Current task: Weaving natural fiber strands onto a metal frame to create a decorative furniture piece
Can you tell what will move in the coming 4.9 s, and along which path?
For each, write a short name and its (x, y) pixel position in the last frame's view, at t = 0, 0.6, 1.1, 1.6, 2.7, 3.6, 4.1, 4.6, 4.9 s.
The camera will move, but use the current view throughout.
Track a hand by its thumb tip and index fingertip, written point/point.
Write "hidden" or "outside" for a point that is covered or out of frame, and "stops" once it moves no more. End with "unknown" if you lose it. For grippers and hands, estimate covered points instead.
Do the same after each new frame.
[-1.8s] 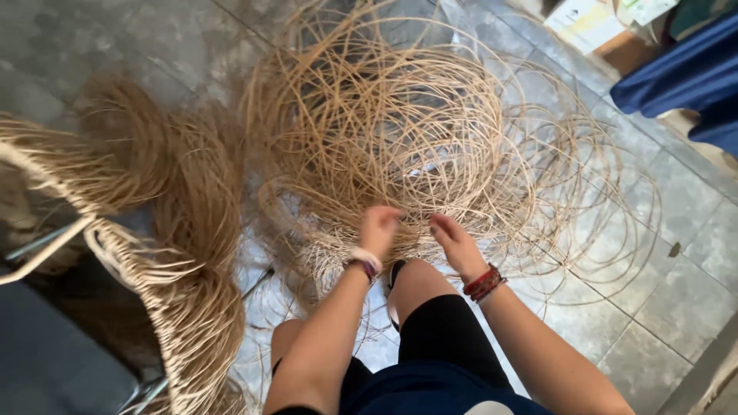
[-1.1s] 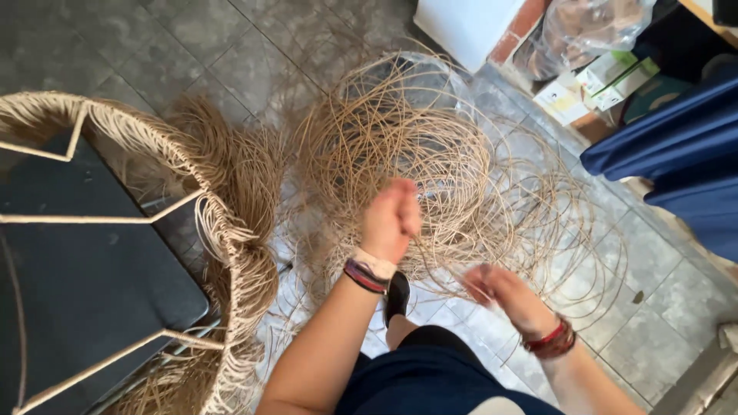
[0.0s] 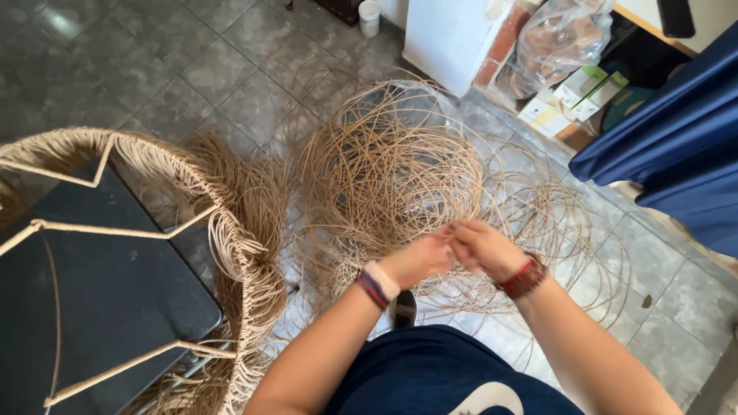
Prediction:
long tan fiber strand: (450, 236) (451, 225) (455, 228) (453, 227) (473, 228) (443, 213) (458, 239) (467, 245) (459, 245)
left hand: (455, 252)/(465, 242) (441, 184)/(454, 196) (447, 210)/(455, 215) (387, 175)/(396, 171) (443, 186)/(456, 186) (400, 148)/(424, 143) (439, 196)/(459, 211) (471, 234)/(488, 225) (448, 227)/(470, 229)
right hand: (453, 225)/(450, 243) (459, 228)/(445, 228) (459, 234)/(449, 233) (485, 248)/(477, 268) (485, 236)/(473, 253) (475, 273)/(473, 291) (457, 253)/(460, 274) (451, 260)/(453, 281) (454, 262)/(449, 277)

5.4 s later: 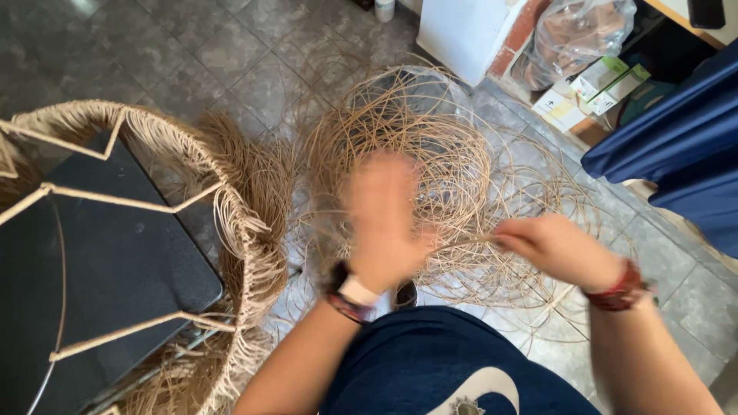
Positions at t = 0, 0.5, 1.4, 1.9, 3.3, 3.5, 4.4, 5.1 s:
long tan fiber strand: (461, 241) (400, 214) (195, 376) outside outside outside outside (64, 386)
left hand: (427, 228)/(398, 169) (320, 270)/(315, 242) outside outside outside outside outside (119, 379)/(119, 385)
right hand: (498, 243)/(501, 253) (481, 204)/(483, 209) (213, 312)/(212, 312) (120, 390)/(139, 382) outside outside (132, 380)/(123, 392) (51, 414)/(7, 411)

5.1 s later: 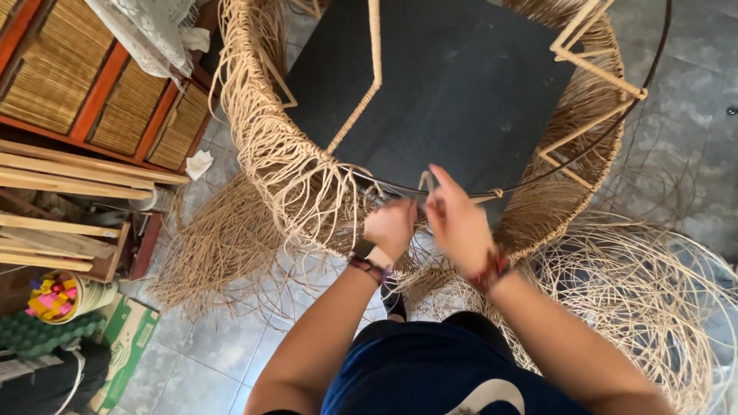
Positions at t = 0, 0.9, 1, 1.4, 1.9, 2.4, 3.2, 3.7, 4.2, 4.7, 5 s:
long tan fiber strand: (423, 184) (425, 208) (421, 210) (403, 220) (404, 217) (400, 218) (401, 223) (405, 235) (405, 224) stops
left hand: (417, 210)/(411, 212) (431, 236)/(427, 232) (422, 243)/(418, 244) (410, 258)/(419, 250) (433, 271)/(433, 291) (423, 267)/(426, 268) (407, 269)/(418, 277) (413, 294)/(413, 309) (411, 258)/(423, 259) (397, 300)/(406, 298) (397, 288)/(404, 293)
right hand: (427, 206)/(427, 173) (442, 231)/(435, 230) (432, 228)/(425, 230) (414, 227)/(416, 228) (420, 229)/(412, 226) (419, 233)/(408, 222) (419, 233)/(406, 222) (417, 238)/(405, 228) (422, 235)/(411, 225) stops

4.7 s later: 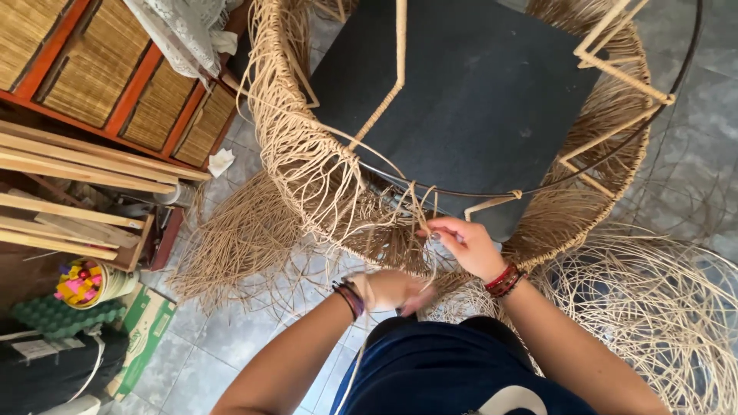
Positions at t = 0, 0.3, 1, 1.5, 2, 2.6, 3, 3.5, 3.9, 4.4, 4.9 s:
long tan fiber strand: (422, 225) (420, 221) (418, 215) (428, 213) (429, 209) (425, 182) (421, 186) (410, 206) (362, 204) (346, 204) hidden
left hand: (408, 299)/(418, 298) (409, 287)/(416, 292) (422, 251)/(430, 258) (412, 214)/(418, 202) (411, 196)/(430, 207) (402, 109)/(395, 141) (390, 99)/(394, 129) (431, 258)/(427, 273) (374, 263)/(383, 254) (355, 275)/(353, 282) (600, 398)/(609, 402)
right hand: (436, 236)/(425, 225) (437, 234)/(426, 224) (433, 234)/(422, 223) (429, 237)/(422, 242) (432, 234)/(424, 237) (443, 237)/(426, 227) (432, 244)/(422, 241) (445, 217)/(445, 211) (378, 176)/(385, 175) (415, 212)/(417, 172) (605, 410)/(623, 388)

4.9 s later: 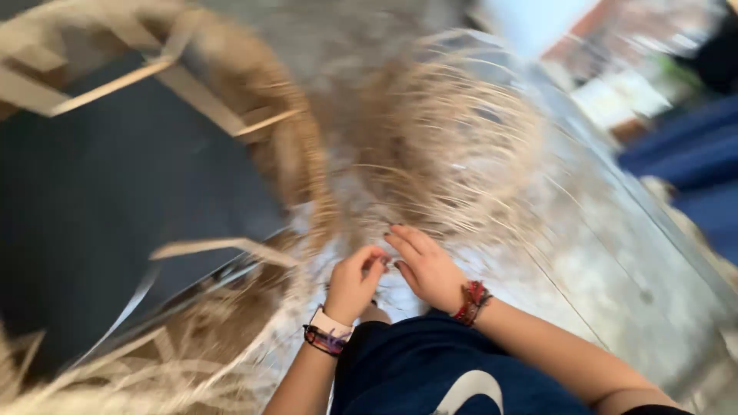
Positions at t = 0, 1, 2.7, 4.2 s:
long tan fiber strand: hidden hidden (621, 271) (659, 283)
left hand: (381, 263)/(388, 257) (486, 223)/(491, 227) (615, 283)/(604, 293) (682, 298)/(676, 307)
right hand: (396, 262)/(385, 238) (503, 235)/(501, 234) (635, 260)/(612, 261) (655, 256)/(627, 253)

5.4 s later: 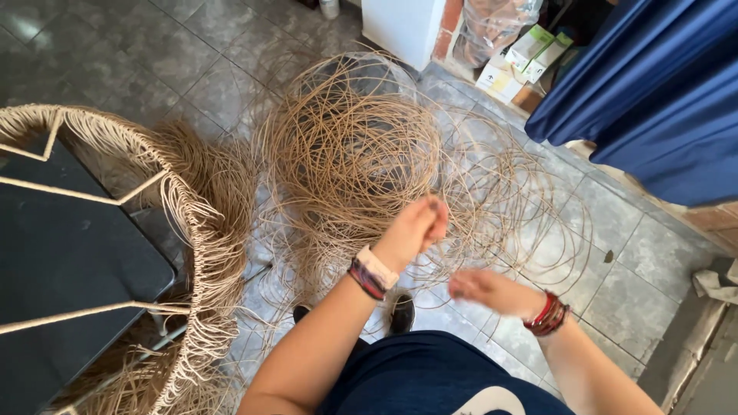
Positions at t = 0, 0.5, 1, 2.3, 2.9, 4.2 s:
long tan fiber strand: (443, 256) (433, 254) (447, 232) (447, 254) (479, 234) (569, 234)
left hand: (437, 207)/(451, 217) (415, 199)/(431, 197) (441, 262)/(449, 261) (424, 211)/(428, 183) (378, 239)/(370, 245) (462, 297)/(452, 241)
right hand: (455, 287)/(453, 293) (449, 270)/(442, 283) (461, 191)/(445, 199) (479, 267)/(470, 279) (592, 254)/(603, 272) (479, 271)/(483, 273)

